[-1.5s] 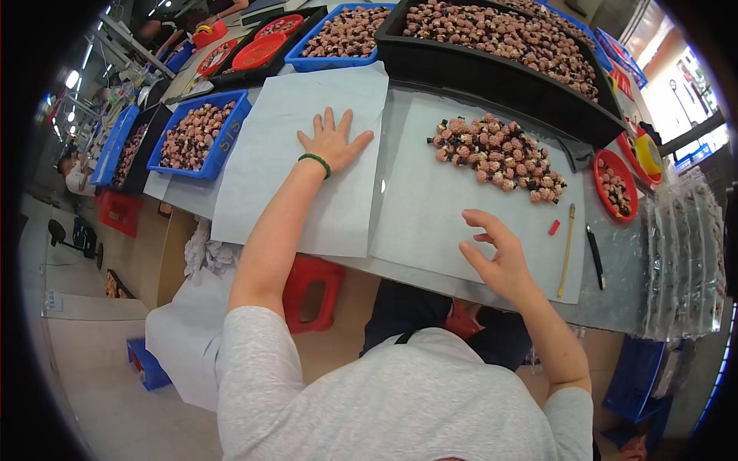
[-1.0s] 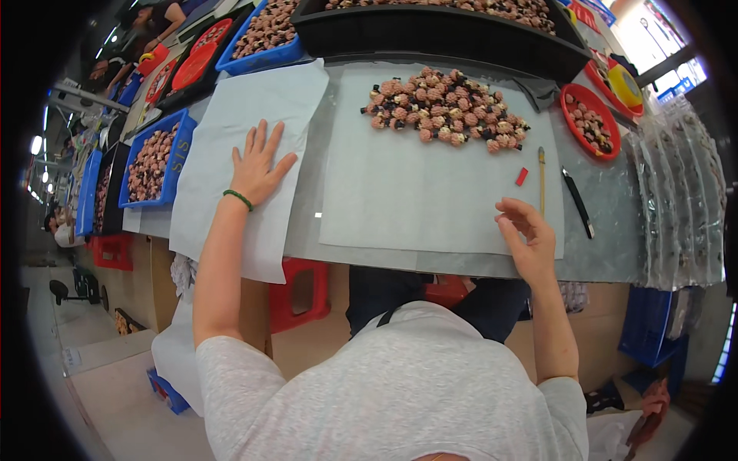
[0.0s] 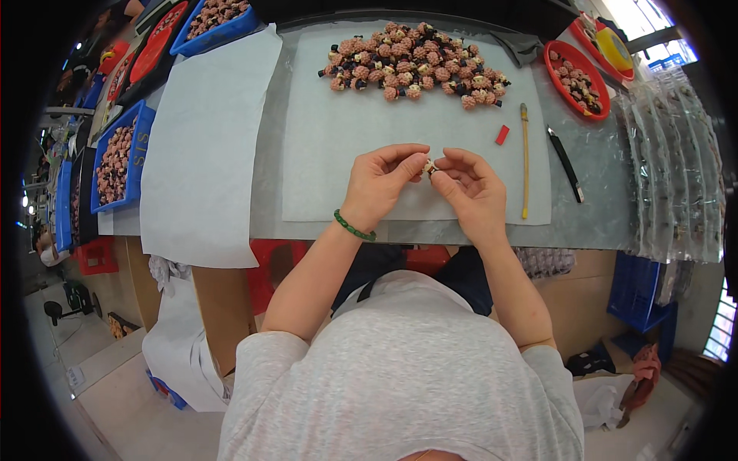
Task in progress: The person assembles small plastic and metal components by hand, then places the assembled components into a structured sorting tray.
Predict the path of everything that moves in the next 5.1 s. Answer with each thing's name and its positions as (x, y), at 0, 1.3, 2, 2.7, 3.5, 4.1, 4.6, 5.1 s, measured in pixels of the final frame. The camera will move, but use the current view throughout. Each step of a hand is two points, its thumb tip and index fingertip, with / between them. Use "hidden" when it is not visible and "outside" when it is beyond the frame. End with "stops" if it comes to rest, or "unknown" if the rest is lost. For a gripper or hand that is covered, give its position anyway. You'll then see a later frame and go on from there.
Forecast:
pink and black figurine: (429, 167) hidden (415, 160) hidden hidden hidden hidden hidden
pink and black figurine: hidden (426, 143) (431, 172) (258, 138) (173, 70) (174, 72) (173, 78) (175, 83)
left hand: (422, 157)/(428, 151) (414, 138)/(426, 142) (413, 156)/(422, 136) (296, 143)/(296, 104) (185, 71)/(183, 63) (186, 73)/(183, 65) (186, 79)/(184, 71) (208, 80)/(188, 78)
right hand: (432, 181)/(441, 154) (431, 156)/(436, 135) (441, 183)/(450, 158) (322, 134)/(320, 123) (244, 153)/(235, 120) (243, 155)/(235, 120) (244, 171)/(233, 135) (246, 181)/(235, 142)

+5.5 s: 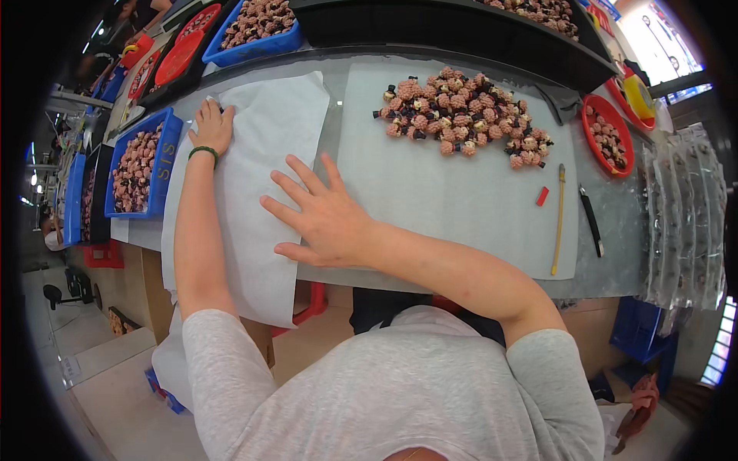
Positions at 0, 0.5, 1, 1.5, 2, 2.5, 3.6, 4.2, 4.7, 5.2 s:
white paper sheet: (248, 190) (247, 211) stops
pink and black figurine: hidden hidden (449, 194) (488, 236) (463, 221) (438, 210) hidden (266, 80) (257, 94) (249, 108)
pink and black figurine: hidden hidden hidden hidden hidden (480, 191) (487, 254) hidden hidden hidden
left hand: (232, 108)/(212, 100) (419, 118)/(394, 114) (448, 198)/(450, 189) (477, 229)/(479, 214) (459, 216)/(467, 201) (464, 209)/(461, 189) (473, 233)/(474, 206) (287, 80)/(274, 68) (255, 97)/(241, 93) (266, 88)/(238, 81)
right hand: (286, 246)/(273, 201) (477, 254)/(477, 237) (480, 246)/(480, 230) (484, 251)/(499, 226) (469, 230)/(478, 209) (468, 182)/(471, 169) (478, 221)/(472, 212) (464, 225)/(447, 225) (461, 229)/(448, 228) (455, 181)/(460, 168)

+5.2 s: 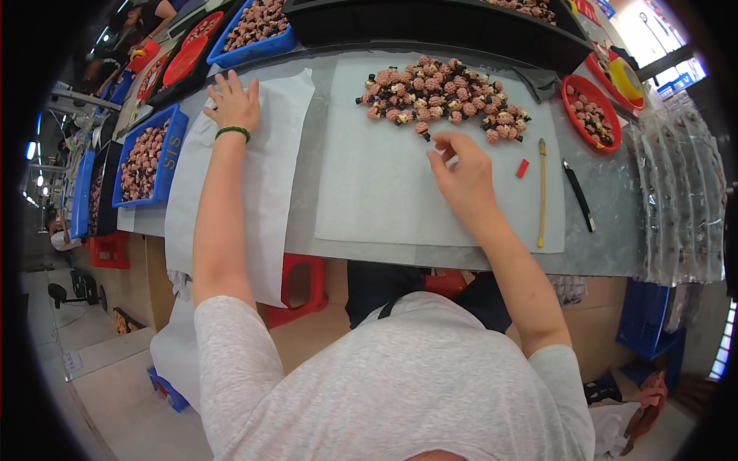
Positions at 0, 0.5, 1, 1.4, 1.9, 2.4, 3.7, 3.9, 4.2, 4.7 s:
pink and black figurine: (244, 94) (236, 107) stops
pink and black figurine: (423, 130) (459, 164) (463, 194) (447, 192) (436, 193) (425, 194) (429, 197) (428, 201) (435, 204) hidden
pink and black figurine: hidden hidden hidden (493, 132) (474, 182) (452, 195) (456, 204) (458, 204) (452, 212) (445, 206)
left hand: (262, 83)/(237, 78) (456, 148)/(447, 142) (452, 185)/(463, 175) (441, 178)/(452, 171) (453, 182)/(462, 176) (442, 192)/(447, 178) (446, 194)/(455, 185) (445, 198)/(453, 190) (436, 185)/(447, 181) (447, 213)/(447, 179)
right hand: (431, 154)/(435, 142) (479, 163)/(462, 163) (464, 207)/(478, 189) (485, 146)/(493, 132) (468, 183)/(474, 171) (456, 208)/(490, 174) (456, 216)/(498, 186) (460, 211)/(476, 186) (460, 208)/(461, 196) (460, 196)/(454, 191)

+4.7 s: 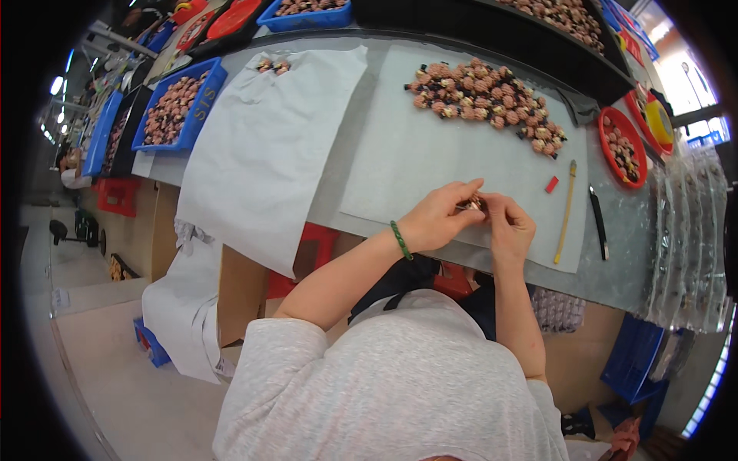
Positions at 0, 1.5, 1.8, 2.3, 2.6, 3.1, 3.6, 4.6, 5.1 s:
small red block: (551, 184) (551, 184) (553, 184) hidden hidden hidden hidden hidden (567, 194)
thin yellow brush: (566, 212) (582, 195) (591, 205) stops
pile of pink figurines: (484, 100) (484, 100) (484, 100) (484, 100) (467, 99) (482, 106) (493, 122) (488, 128) (491, 129)
pink and black figurine: (474, 204) (300, 73) stops
left hand: (474, 211)/(479, 179) (491, 215)/(499, 177) (507, 239)/(517, 200) (490, 183)/(482, 140) (471, 155)/(426, 104) (472, 154)/(406, 100) (482, 173)/(448, 105) (485, 175)/(459, 113) (480, 158)/(485, 141)
right hand: (490, 198)/(483, 192) (576, 202)/(580, 196) (544, 182)/(552, 175) (556, 136)/(559, 127) (463, 57)/(469, 41) (423, 93)/(427, 81) (484, 79)/(485, 57) (537, 113)/(536, 110) (503, 196)/(497, 183)

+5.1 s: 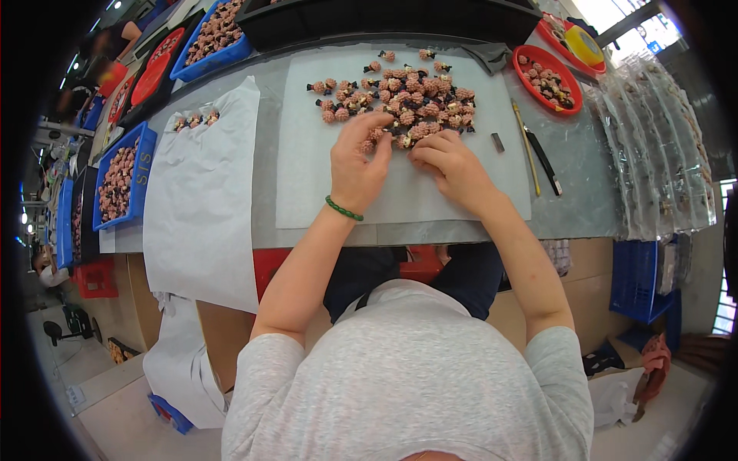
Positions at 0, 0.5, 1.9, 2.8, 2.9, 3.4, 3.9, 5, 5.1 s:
pink and black figurine: hidden (418, 178) (407, 183) hidden hidden hidden hidden (234, 106) (233, 105)
pink and black figurine: hidden hidden (428, 181) (422, 181) (414, 180) (206, 98) (227, 101) (234, 101) (234, 101)
left hand: (390, 137)/(390, 120) (418, 177)/(422, 165) (419, 184)/(429, 167) (420, 183)/(426, 162) (421, 186)/(423, 160) (220, 92)/(210, 84) (240, 100)/(230, 89) (287, 81)/(272, 67) (299, 79)/(287, 67)
right hand: (429, 166)/(417, 155) (433, 180)/(430, 173) (437, 193)/(451, 165) (429, 177)/(434, 168) (428, 173)/(432, 167) (381, 203)/(375, 194) (244, 254)/(229, 219) (370, 119)/(376, 104) (371, 117)/(376, 103)

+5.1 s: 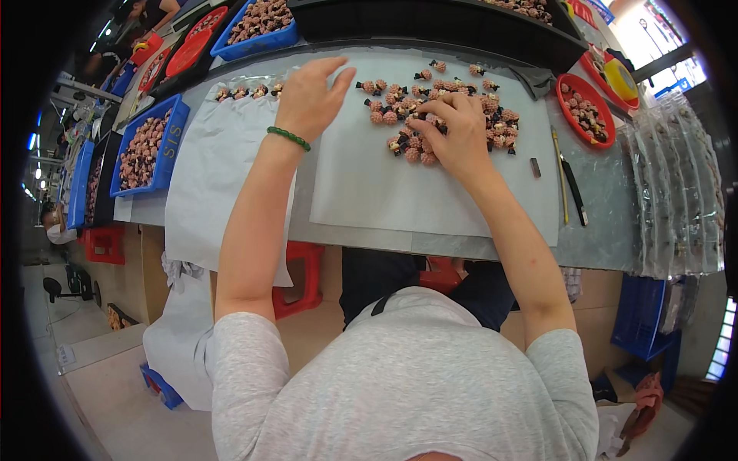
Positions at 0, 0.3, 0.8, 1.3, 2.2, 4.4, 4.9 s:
pink and black figurine: (420, 120) (458, 152) (473, 184) (446, 184) (439, 181) (302, 85) (302, 85)
pink and black figurine: hidden hidden hidden (467, 148) (466, 184) (308, 87) (308, 87)
pink and black figurine: hidden hidden hidden hidden hidden (463, 175) (457, 192)
left hand: (354, 73)/(341, 60) (456, 139)/(458, 140) (459, 180)/(469, 166) (440, 167)/(449, 160) (449, 176)/(448, 169) (430, 127)/(419, 118) (451, 185)/(460, 174)
right hand: (420, 124)/(427, 110) (463, 166)/(469, 149) (468, 203)/(493, 177) (471, 145)/(470, 131) (465, 199)/(466, 185) (466, 185)/(472, 168) (458, 209)/(469, 187)

